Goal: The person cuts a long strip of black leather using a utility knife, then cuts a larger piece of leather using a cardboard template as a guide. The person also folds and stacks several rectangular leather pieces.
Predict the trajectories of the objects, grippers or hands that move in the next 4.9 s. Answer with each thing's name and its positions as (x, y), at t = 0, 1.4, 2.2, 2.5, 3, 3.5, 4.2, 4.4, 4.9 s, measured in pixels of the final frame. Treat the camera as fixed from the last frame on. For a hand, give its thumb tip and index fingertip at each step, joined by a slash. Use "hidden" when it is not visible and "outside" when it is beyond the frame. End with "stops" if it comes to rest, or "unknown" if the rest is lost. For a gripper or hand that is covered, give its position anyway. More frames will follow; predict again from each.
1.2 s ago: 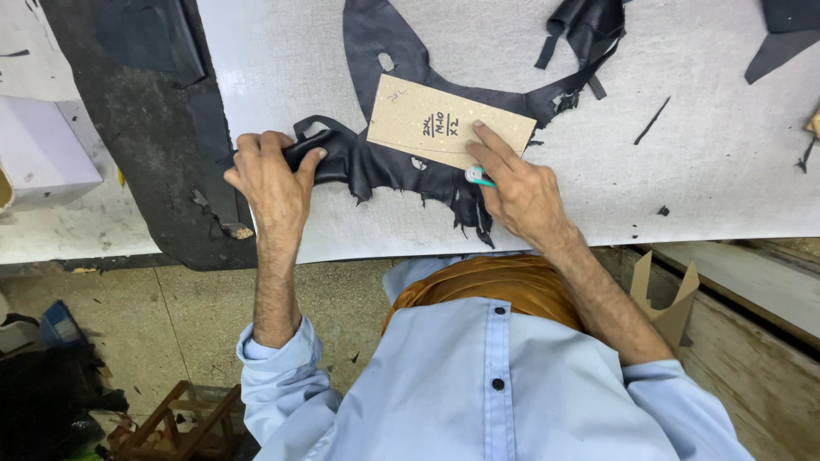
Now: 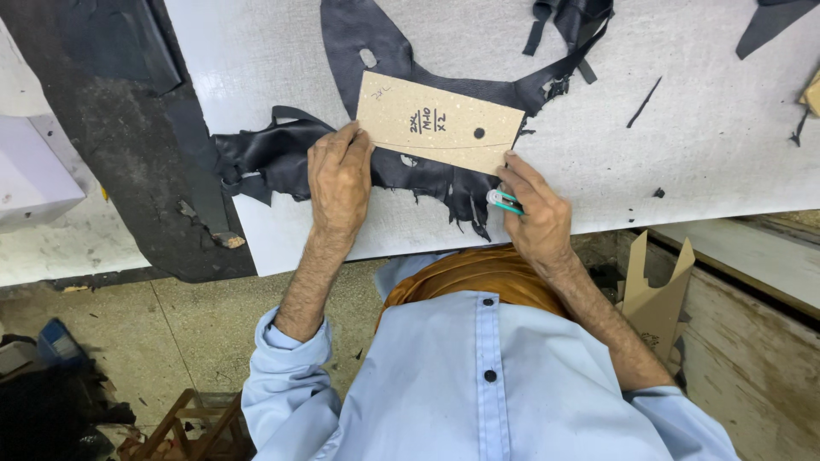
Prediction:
teal utility knife: (505, 201) (589, 157) hidden hidden (491, 122) (595, 166) (525, 119) (525, 126) (527, 241)
left hand: (369, 145)/(363, 134) (387, 147)/(367, 132) (476, 155)/(404, 122) (483, 157)/(411, 125) (471, 166)/(400, 133) (462, 158)/(388, 123) (463, 162)/(498, 125) (465, 160)/(499, 125) (440, 134)/(483, 120)
right hand: (508, 190)/(502, 169) (589, 180)/(593, 163) (420, 89)/(419, 78) (402, 77)/(398, 67) (409, 114)/(410, 82) (577, 160)/(582, 149) (522, 137)/(532, 122) (517, 157)/(526, 140) (516, 229)/(525, 221)

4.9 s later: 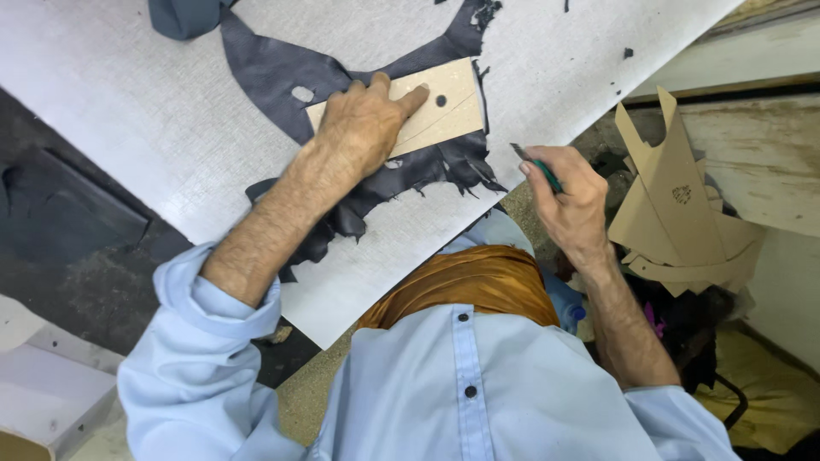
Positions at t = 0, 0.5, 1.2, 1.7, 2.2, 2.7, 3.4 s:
cardboard template: (401, 114) (417, 115) (392, 128) (396, 120) (432, 117) (434, 115) (414, 194)
teal utility knife: (539, 169) (439, 155) (614, 108) (491, 184) hidden hidden (520, 182)
left hand: (399, 127)/(429, 91) (398, 110)/(437, 81) (370, 134)/(412, 96) (378, 107)/(419, 79) (410, 104)/(467, 71) (413, 124)/(468, 69) (407, 216)/(437, 169)
right hand: (522, 164)/(526, 152) (364, 180)/(351, 171) (525, 125)/(513, 119) (481, 190)/(479, 164) (344, 161)/(347, 159) (353, 186)/(350, 185) (503, 180)/(514, 159)

